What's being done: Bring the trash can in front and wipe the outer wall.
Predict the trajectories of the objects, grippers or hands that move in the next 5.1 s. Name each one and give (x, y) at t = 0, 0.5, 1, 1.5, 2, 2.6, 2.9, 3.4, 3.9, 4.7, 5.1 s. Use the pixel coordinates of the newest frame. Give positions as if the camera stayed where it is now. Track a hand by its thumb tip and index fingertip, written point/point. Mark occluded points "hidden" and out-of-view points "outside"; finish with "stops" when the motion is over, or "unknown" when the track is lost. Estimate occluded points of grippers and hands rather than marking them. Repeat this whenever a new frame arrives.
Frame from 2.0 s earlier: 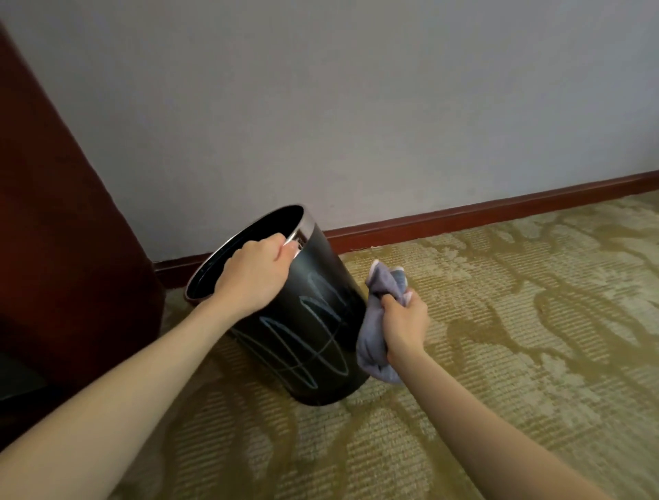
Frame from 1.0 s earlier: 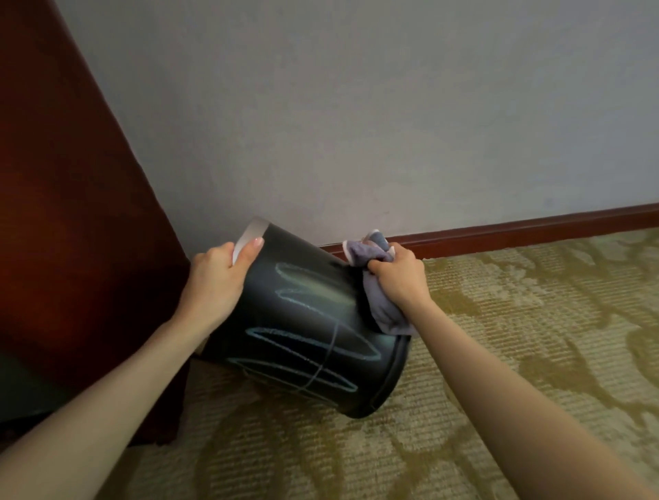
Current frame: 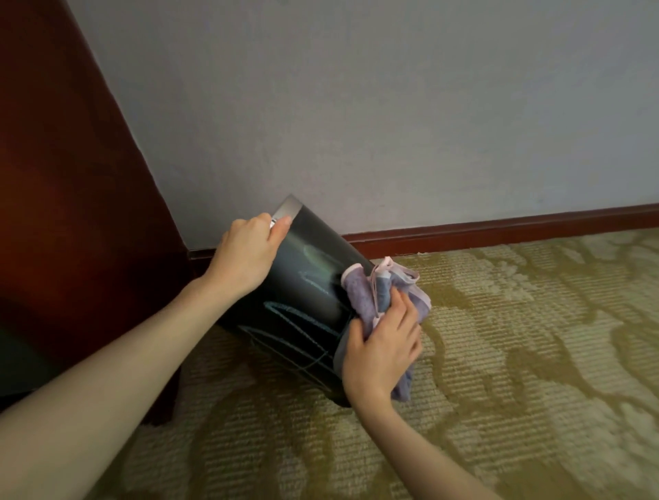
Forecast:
black trash can with silver rim: (305, 303) (313, 309) (321, 303) (323, 302) (326, 306) (324, 302) (323, 302) (317, 303) (325, 303) (336, 302) (330, 301)
purple cleaning cloth: (379, 313) (385, 292) (395, 291) (391, 297) (391, 275) (378, 292) (372, 289) (362, 254) (361, 281) (369, 255) (377, 246)
left hand: (284, 213)/(268, 243) (290, 222)/(276, 253) (307, 214)/(291, 246) (319, 214)/(301, 244) (314, 225)/(298, 258) (324, 212)/(303, 245) (317, 217)/(300, 253) (309, 225)/(290, 263) (322, 222)/(300, 259) (341, 227)/(320, 260) (338, 222)/(325, 256)
right hand: (354, 323)/(387, 291) (386, 265)/(392, 267) (399, 278)/(413, 271) (392, 279)/(405, 269) (384, 247)/(388, 249) (364, 287)/(396, 265) (368, 271)/(385, 254) (356, 223)/(358, 229) (349, 274)/(377, 250) (375, 224)/(377, 226) (389, 223)/(397, 219)

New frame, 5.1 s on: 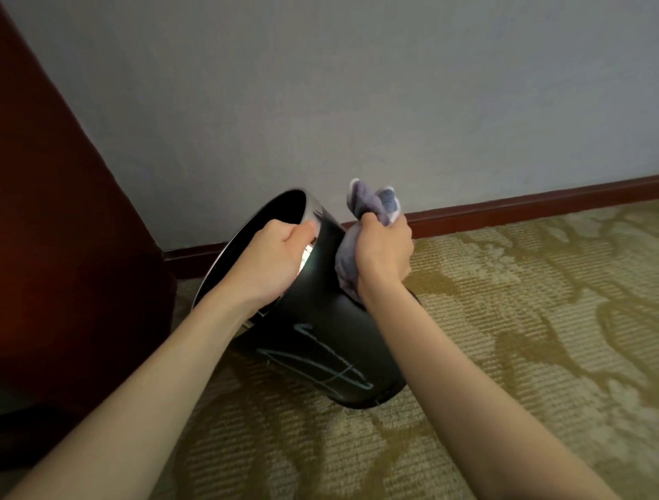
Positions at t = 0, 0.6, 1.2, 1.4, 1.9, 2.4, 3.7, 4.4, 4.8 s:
black trash can with silver rim: (309, 303) (307, 297) (295, 300) (303, 297) (324, 306) (370, 315) (413, 353) (382, 432) (350, 384)
purple cleaning cloth: (358, 239) (325, 260) (320, 223) (344, 233) (414, 296) (466, 363) (496, 399) (504, 405) (458, 376)
left hand: (314, 217)/(302, 255) (290, 208)/(300, 239) (278, 216)/(280, 252) (289, 215)/(288, 255) (334, 221)/(325, 263) (437, 243)/(419, 280) (411, 370)/(380, 366) (471, 395)/(429, 421) (378, 290)/(350, 334)
right hand: (370, 214)/(379, 209) (323, 241)/(351, 223) (311, 192)/(319, 198) (331, 203)/(339, 210) (414, 271)/(416, 273) (463, 330)/(466, 336) (492, 359)/(499, 365) (497, 363)/(505, 374) (460, 338)/(463, 342)

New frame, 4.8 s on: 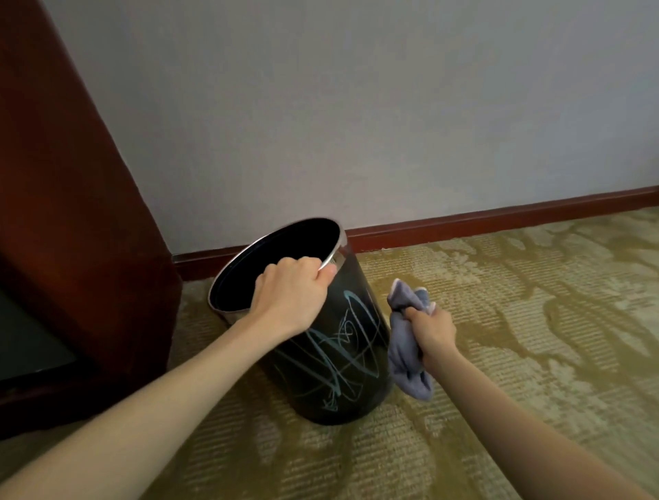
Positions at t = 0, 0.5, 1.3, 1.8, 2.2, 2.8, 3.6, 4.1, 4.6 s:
black trash can with silver rim: (311, 322) (291, 310) (268, 297) (260, 300) (255, 301) (262, 297) (266, 301) stops
purple cleaning cloth: (407, 340) (363, 308) (323, 282) (329, 272) (320, 271) (318, 288) (333, 276) (308, 282) (320, 265)
left hand: (331, 257)/(312, 287) (293, 239)/(273, 262) (235, 219)/(219, 250) (220, 234)/(203, 265) (212, 233)/(201, 266) (230, 226)/(211, 252) (225, 232)/(208, 261) (228, 225)/(220, 254) (246, 236)/(236, 271)
right hand: (408, 310)/(411, 314) (368, 291)/(370, 288) (314, 276)/(326, 259) (323, 251)/(327, 256) (320, 254)/(324, 253) (308, 283)/(324, 269) (332, 257)/(338, 257) (282, 286)/(310, 259) (317, 240)/(322, 242)

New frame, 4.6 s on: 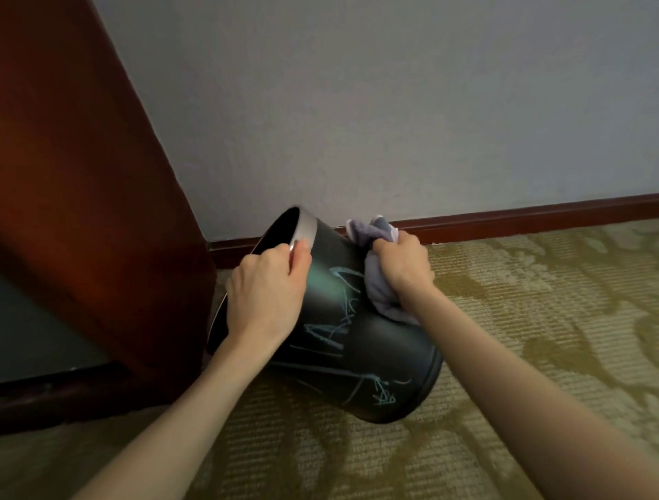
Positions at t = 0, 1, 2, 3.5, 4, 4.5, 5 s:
black trash can with silver rim: (329, 318) (318, 313) (322, 316) (336, 306) (336, 300) (317, 300) (315, 300)
purple cleaning cloth: (379, 270) (350, 276) (354, 249) (366, 236) (344, 253) (346, 250) (388, 265)
left hand: (302, 239)/(290, 283) (290, 231)/(278, 262) (300, 243)/(315, 257) (341, 228)/(336, 259) (309, 208)/(314, 237) (271, 216)/(274, 232) (270, 213)/(271, 235)
right hand: (378, 240)/(382, 241) (338, 269)/(357, 247) (352, 219)/(351, 222) (369, 206)/(367, 212) (334, 243)/(353, 219) (340, 239)/(350, 230) (386, 248)/(395, 248)

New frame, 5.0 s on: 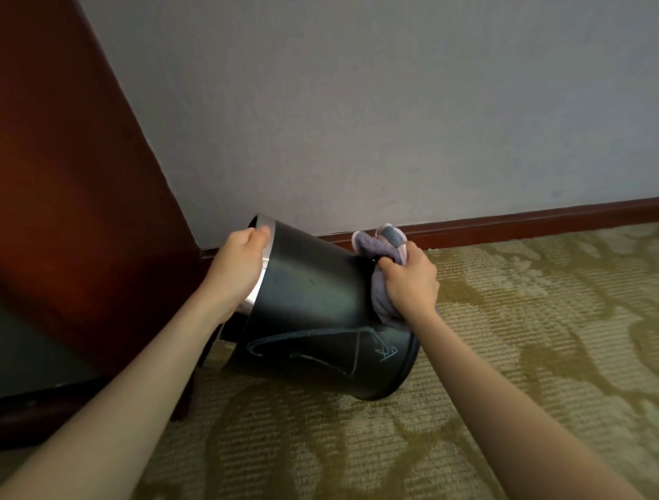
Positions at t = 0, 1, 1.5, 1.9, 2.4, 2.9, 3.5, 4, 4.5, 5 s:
black trash can with silver rim: (311, 311) (368, 318) (427, 336) (457, 353) (454, 361) (406, 349) (327, 329) (325, 324) (321, 328) (316, 325)
purple cleaning cloth: (385, 274) (474, 350) (577, 406) (554, 419) (528, 428) (533, 415) (415, 311) (406, 295) (390, 279) (392, 297)
left hand: (264, 223)/(266, 245) (387, 223)/(377, 258) (533, 297)/(506, 307) (546, 332)/(512, 338) (481, 377)/(432, 364) (416, 284)/(380, 321) (285, 240)/(270, 284) (283, 255)/(267, 287) (267, 263)/(256, 294) (275, 252)/(263, 284)
right hand: (383, 257)/(392, 257) (470, 330)/(474, 330) (575, 372)/(577, 377) (552, 386)/(556, 395) (527, 390)/(526, 397) (532, 378)/(536, 388) (423, 293)/(426, 281) (409, 273)/(409, 272) (384, 260)/(387, 267) (397, 282)/(401, 276)

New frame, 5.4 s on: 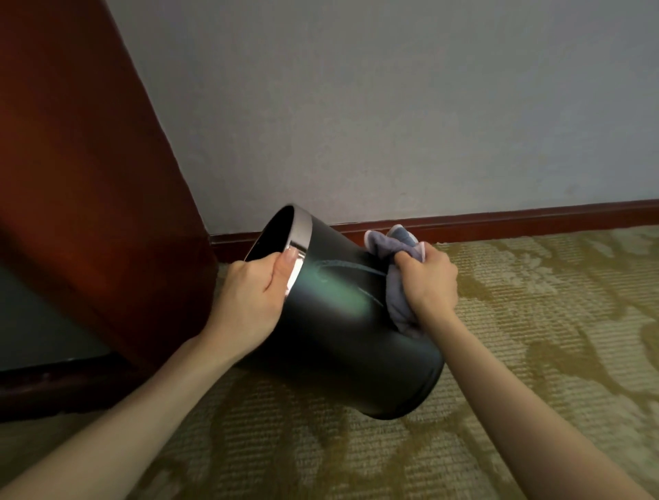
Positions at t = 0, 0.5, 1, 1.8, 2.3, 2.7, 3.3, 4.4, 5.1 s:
black trash can with silver rim: (334, 315) (337, 324) (339, 322) (332, 329) (337, 320) (338, 322) (330, 321) (358, 323) (444, 366)
purple cleaning cloth: (399, 276) (402, 273) (394, 285) (383, 264) (365, 264) (369, 238) (346, 236) (440, 307) (572, 391)
left hand: (289, 247)/(283, 295) (291, 263)/(293, 306) (311, 257)/(306, 299) (314, 279)/(315, 318) (321, 253)/(323, 294) (332, 272)/(337, 312) (312, 263)/(315, 303) (334, 243)/(335, 278) (520, 383)/(507, 383)
right hand: (402, 253)/(402, 257) (404, 251)/(401, 252) (400, 270)/(405, 267) (384, 238)/(380, 233) (371, 244)/(375, 235) (355, 210)/(358, 212) (355, 212)/(349, 212) (443, 284)/(445, 292) (564, 354)/(573, 368)

